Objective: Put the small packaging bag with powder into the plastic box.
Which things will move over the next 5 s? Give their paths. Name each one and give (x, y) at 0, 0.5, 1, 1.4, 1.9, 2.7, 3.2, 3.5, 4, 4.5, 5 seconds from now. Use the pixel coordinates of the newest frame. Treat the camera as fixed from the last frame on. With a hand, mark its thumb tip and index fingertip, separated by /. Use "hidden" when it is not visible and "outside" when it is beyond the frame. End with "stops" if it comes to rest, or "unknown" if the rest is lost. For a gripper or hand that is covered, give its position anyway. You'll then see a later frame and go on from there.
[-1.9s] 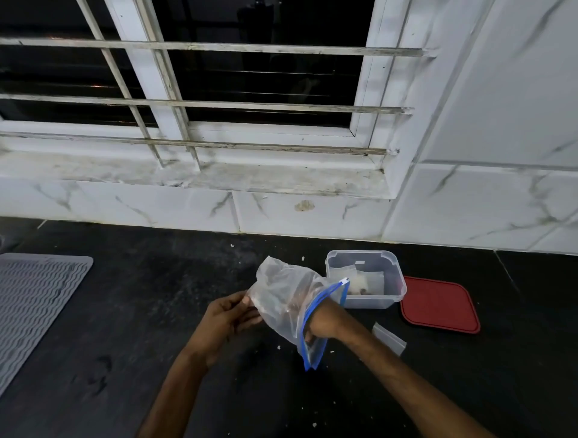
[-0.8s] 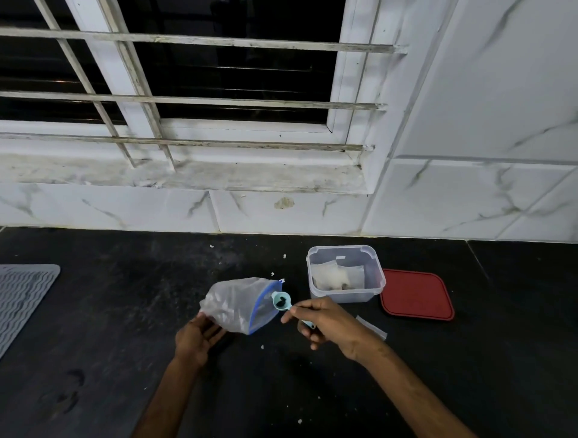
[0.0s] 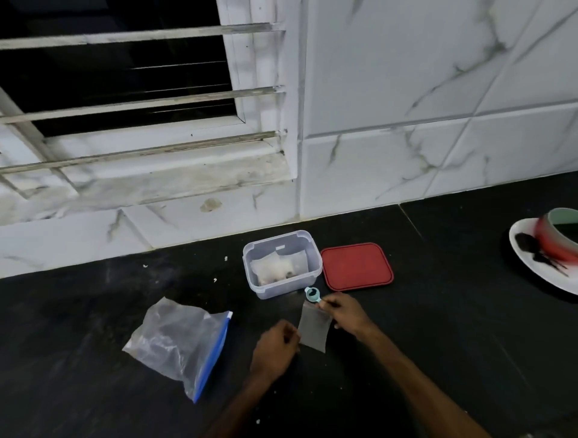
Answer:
light blue measuring scoop: (317, 299) (324, 303) (323, 311) (324, 310) (321, 315) (307, 317) (304, 313) (302, 310) (335, 303) (332, 305) (262, 325)
small clear packaging bag: (314, 327) (319, 336) (318, 337) (317, 339) (313, 335) (299, 324) (297, 321) (294, 322) (314, 320) (312, 328) (310, 327)
left hand: (297, 334)/(298, 336) (306, 342)/(307, 338) (311, 337)/(310, 333) (315, 320)/(309, 334) (311, 327)/(306, 334) (293, 311)/(293, 315) (291, 310)/(294, 314) (286, 309)/(290, 313) (309, 310)/(300, 301) (300, 310)/(286, 304) (175, 345)/(168, 341)
right hand: (320, 304)/(318, 312) (326, 310)/(319, 314) (325, 320)/(319, 322) (327, 318)/(321, 325) (322, 323)/(319, 333) (311, 322)/(308, 325) (317, 327)/(307, 308) (308, 320)/(306, 314) (338, 311)/(334, 307) (337, 315)/(332, 310) (267, 332)/(261, 334)

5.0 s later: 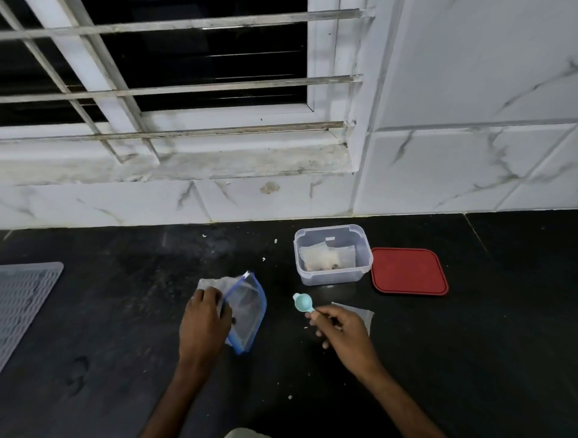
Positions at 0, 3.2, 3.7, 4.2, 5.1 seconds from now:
large clear zip bag with blue seal: (235, 307) hidden (246, 314) (255, 308) (278, 320)
light blue measuring scoop: (309, 307) hidden (252, 300) (249, 304) (243, 309)

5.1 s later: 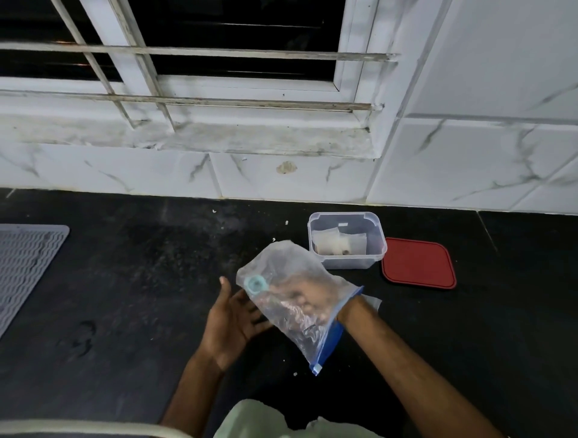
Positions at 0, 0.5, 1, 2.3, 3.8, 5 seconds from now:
large clear zip bag with blue seal: (296, 300) (280, 286) (265, 274) (239, 280) stops
light blue measuring scoop: (262, 286) (265, 283) (268, 280) (379, 322) (381, 296) (371, 278)
small clear packaging bag: (371, 303) (371, 303) (371, 303) (377, 308) (382, 288) (375, 285)

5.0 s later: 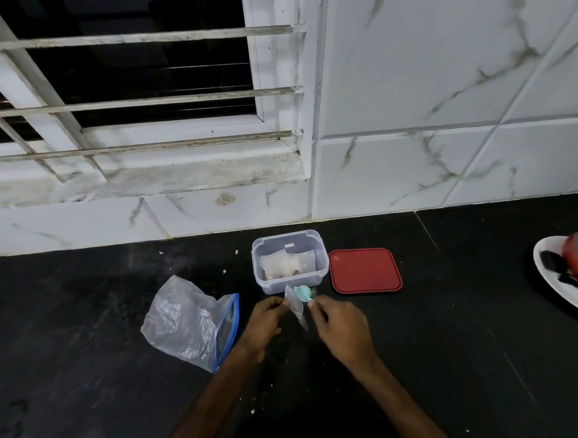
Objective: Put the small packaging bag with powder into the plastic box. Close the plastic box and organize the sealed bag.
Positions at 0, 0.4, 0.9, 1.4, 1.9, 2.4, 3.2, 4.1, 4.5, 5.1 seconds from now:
light blue measuring scoop: (307, 296) (315, 312) (299, 319) hidden hidden hidden (305, 322) stops
small clear packaging bag: (295, 306) (280, 304) (273, 311) (276, 318) (275, 319) (266, 314) (284, 260) (293, 266) (293, 266) hidden
red plastic lid: (366, 271) (366, 271) (366, 271) (366, 271) (366, 271) (366, 271) (366, 271) (367, 270) (379, 249) (296, 257)
left hand: (287, 306)/(295, 304) (262, 301)/(267, 303) (256, 302)/(257, 299) (265, 302)/(271, 301) (259, 300)/(260, 301) (257, 297)/(258, 299) (259, 266)/(246, 254) (269, 273)/(256, 249) (272, 285)/(257, 258) (258, 260)/(259, 259)
right hand: (310, 302)/(310, 304) (322, 315)/(312, 320) (302, 324)/(306, 329) (279, 307)/(279, 297) (279, 297)/(284, 304) (272, 292)/(271, 290) (284, 252)/(290, 257) (339, 291)/(354, 265) (370, 258)/(368, 242) (322, 264)/(335, 255)

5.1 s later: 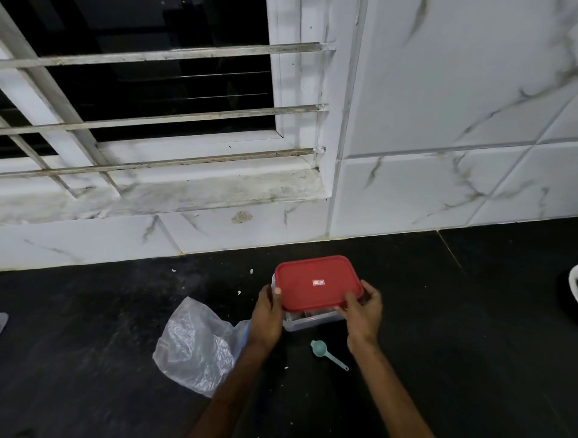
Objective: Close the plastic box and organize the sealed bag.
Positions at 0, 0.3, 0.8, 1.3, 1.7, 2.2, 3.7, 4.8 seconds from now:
light blue measuring scoop: (326, 353) (326, 353) (326, 353) (326, 353) (326, 353) (326, 353) (326, 353) (307, 277)
red plastic lid: (318, 283) (313, 285) (314, 291) (315, 295) (313, 295) (311, 289) stops
left hand: (279, 287)/(278, 284) (287, 302)/(274, 285) (291, 301)/(263, 274) (293, 283)/(276, 269) (275, 279)/(273, 277) (282, 265)/(277, 262) (301, 270)/(289, 249) (246, 350)/(228, 330)
right hand: (346, 292)/(359, 282) (341, 293)/(354, 284) (337, 277)/(341, 254) (330, 260)/(334, 256) (331, 258)/(335, 263) (335, 258)/(335, 254) (376, 275)/(375, 269) (307, 287)/(317, 286)

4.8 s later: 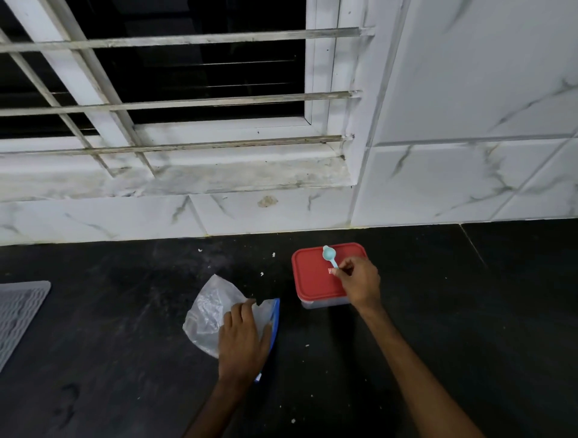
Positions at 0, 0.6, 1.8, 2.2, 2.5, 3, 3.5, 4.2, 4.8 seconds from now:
large clear zip bag with blue seal: (226, 321) (232, 330) (239, 326) (226, 325) (207, 335) (215, 334) (217, 335) (197, 308) (200, 302)
left hand: (272, 325)/(255, 306) outside/(242, 372) (198, 305)/(194, 292) (184, 293)/(187, 284) (185, 282)/(193, 280) (180, 273)/(186, 270) (191, 267)/(196, 268) (123, 259)/(129, 260) (176, 307)/(185, 298)
right hand: (331, 270)/(340, 269) (273, 338)/(264, 325) (266, 283)/(265, 273) (272, 273)/(270, 272) (243, 266)/(247, 249) (207, 273)/(205, 263) (195, 260)/(193, 257) (242, 250)/(241, 251) (234, 292)/(233, 292)

